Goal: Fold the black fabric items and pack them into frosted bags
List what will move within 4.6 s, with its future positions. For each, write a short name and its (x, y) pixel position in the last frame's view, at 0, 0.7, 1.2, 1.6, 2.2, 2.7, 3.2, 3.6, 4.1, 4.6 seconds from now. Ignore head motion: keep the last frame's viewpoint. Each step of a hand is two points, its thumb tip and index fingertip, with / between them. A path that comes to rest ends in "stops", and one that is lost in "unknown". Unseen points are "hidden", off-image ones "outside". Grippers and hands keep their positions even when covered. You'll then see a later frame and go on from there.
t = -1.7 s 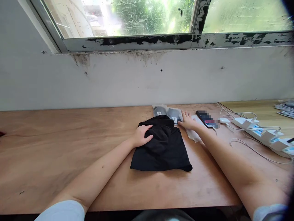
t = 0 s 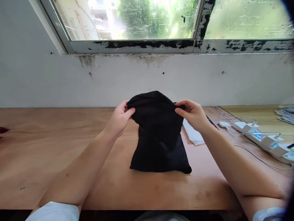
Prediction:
black fabric balaclava: (157, 122) (159, 145) (161, 149) (158, 152) stops
frosted plastic bag: (161, 112) (161, 112) (161, 112) (161, 112) (161, 112) (161, 112) (160, 111) (159, 111) (150, 108) (153, 114)
left hand: (136, 109)/(137, 105) (153, 132)/(153, 123) (159, 144)/(158, 132) (159, 143)/(158, 132) (166, 156)/(167, 141) (161, 143)/(159, 132) (160, 143)/(159, 132) (160, 143)/(159, 132) (160, 143)/(159, 132) (154, 136)/(150, 122)
right hand: (176, 110)/(175, 106) (174, 126)/(171, 122) (163, 130)/(164, 121) (163, 129)/(163, 123) (164, 128)/(163, 125) (159, 121)/(159, 118) (148, 119)/(155, 119) (148, 119)/(152, 120) (153, 104)/(153, 110) (153, 126)/(150, 124)

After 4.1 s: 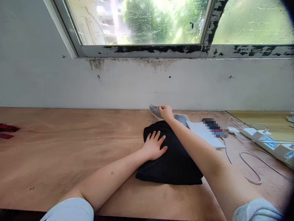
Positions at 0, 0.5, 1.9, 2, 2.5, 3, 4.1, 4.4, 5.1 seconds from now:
frosted plastic bag: (156, 111) (161, 118) (159, 128) (160, 128) (161, 129) (163, 128) (162, 127) (160, 126) (166, 132)
left hand: (167, 147)/(165, 136) (161, 140)/(156, 125) (159, 141)/(163, 131) (160, 141)/(164, 133) (159, 139)/(167, 134) (154, 132)/(160, 131) (150, 128)/(153, 128) (148, 126)/(147, 125) (155, 140)/(159, 132)
right hand: (160, 107)/(159, 113) (160, 130)/(157, 128) (165, 144)/(160, 142) (165, 143)/(161, 142) (169, 134)/(166, 134) (172, 129)/(169, 129) (174, 129)/(171, 129) (174, 129)/(172, 129) (177, 120)/(175, 117)

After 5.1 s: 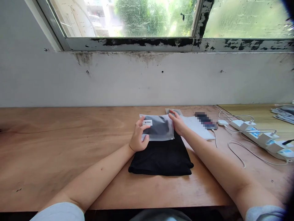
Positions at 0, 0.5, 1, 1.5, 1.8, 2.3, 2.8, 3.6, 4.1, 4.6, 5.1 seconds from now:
black fabric balaclava: hidden hidden (161, 124) (159, 128) (153, 127) (154, 128) (151, 134) (152, 136) stops
frosted plastic bag: (158, 127) (162, 131) (164, 119) (163, 122) (175, 108) (196, 121) (195, 125) (194, 128) stops
left hand: (147, 136)/(150, 127) (153, 137)/(152, 128) (153, 133)/(142, 117) (152, 131)/(145, 117) (151, 129)/(149, 125) (148, 128)/(147, 122) (136, 124)/(145, 132) (140, 124)/(146, 132) stops
right hand: (169, 115)/(167, 112) (166, 123)/(167, 124) (170, 111)/(170, 114) (168, 115)/(168, 118) (185, 102)/(183, 103) (205, 113)/(204, 113) (195, 122)/(199, 120) (186, 126)/(187, 128) (184, 123)/(187, 126) (180, 123)/(187, 127) (184, 123)/(186, 126)

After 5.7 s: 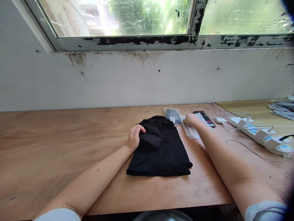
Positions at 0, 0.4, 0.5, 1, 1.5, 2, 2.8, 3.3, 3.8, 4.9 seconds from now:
black fabric balaclava: (151, 138) (150, 137) (150, 137) (151, 137) (151, 137) (150, 138) (148, 128) (152, 127) (163, 134) (163, 143)
frosted plastic bag: (192, 128) (191, 127) (190, 128) (191, 129) (192, 128) (201, 128) stops
left hand: (139, 126)/(145, 133) (140, 126)/(144, 133) (139, 126)/(144, 133) (139, 126)/(144, 133) (140, 125)/(144, 131) (147, 132)/(145, 130) (141, 114)/(137, 112) (140, 117)/(143, 113) (128, 106)/(128, 102) (160, 161)/(157, 138)
right hand: (184, 121)/(186, 121) (183, 119)/(184, 119) (182, 120)/(182, 120) (183, 117)/(186, 117) (183, 117)/(185, 117) (175, 114)/(173, 114) (150, 123)/(147, 113) (158, 117)/(157, 107) (182, 112)/(182, 105) (176, 122)/(172, 119)

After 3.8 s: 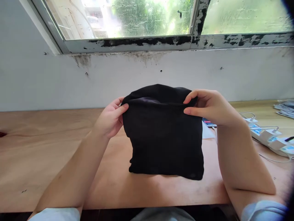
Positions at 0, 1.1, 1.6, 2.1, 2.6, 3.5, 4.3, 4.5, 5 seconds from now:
black fabric balaclava: (164, 132) (164, 142) (157, 143) stops
frosted plastic bag: hidden (172, 112) (172, 105) (166, 108) (170, 106) (157, 117) (154, 119) stops
left hand: (130, 105)/(131, 101) (161, 160)/(159, 137) (160, 165)/(158, 149) (155, 161)/(150, 160) (165, 156)/(161, 137) (152, 134)/(155, 124) (147, 128)/(152, 122) (148, 129)/(151, 122) (152, 132)/(156, 126)
right hand: (183, 111)/(184, 105) (178, 122)/(174, 119) (176, 108)/(175, 110) (172, 108)/(172, 110) (178, 105)/(179, 106) (157, 130)/(158, 131) (157, 130)/(153, 129) (157, 129)/(154, 129) (156, 132)/(155, 133)

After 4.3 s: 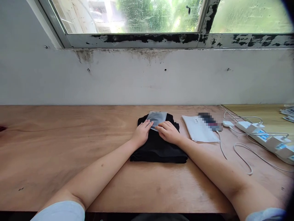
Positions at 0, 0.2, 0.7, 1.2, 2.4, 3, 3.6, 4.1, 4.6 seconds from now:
frosted plastic bag: (157, 120) (156, 120) (156, 121) (154, 120) (152, 125) (153, 124) (162, 132) (164, 131) (162, 122)
left hand: (148, 129)/(154, 123) (150, 130)/(153, 122) (154, 133)/(158, 127) (155, 134)/(157, 133) (157, 139)/(154, 123) (154, 137)/(154, 124) (157, 141)/(155, 124) (158, 143)/(159, 126) (156, 136)/(145, 117)
right hand: (159, 131)/(155, 130) (160, 130)/(156, 130) (158, 134)/(157, 134) (157, 134)/(157, 134) (164, 126)/(159, 125) (169, 123)/(165, 118) (175, 137)/(175, 137) (165, 120)/(162, 120) (168, 114)/(168, 117)

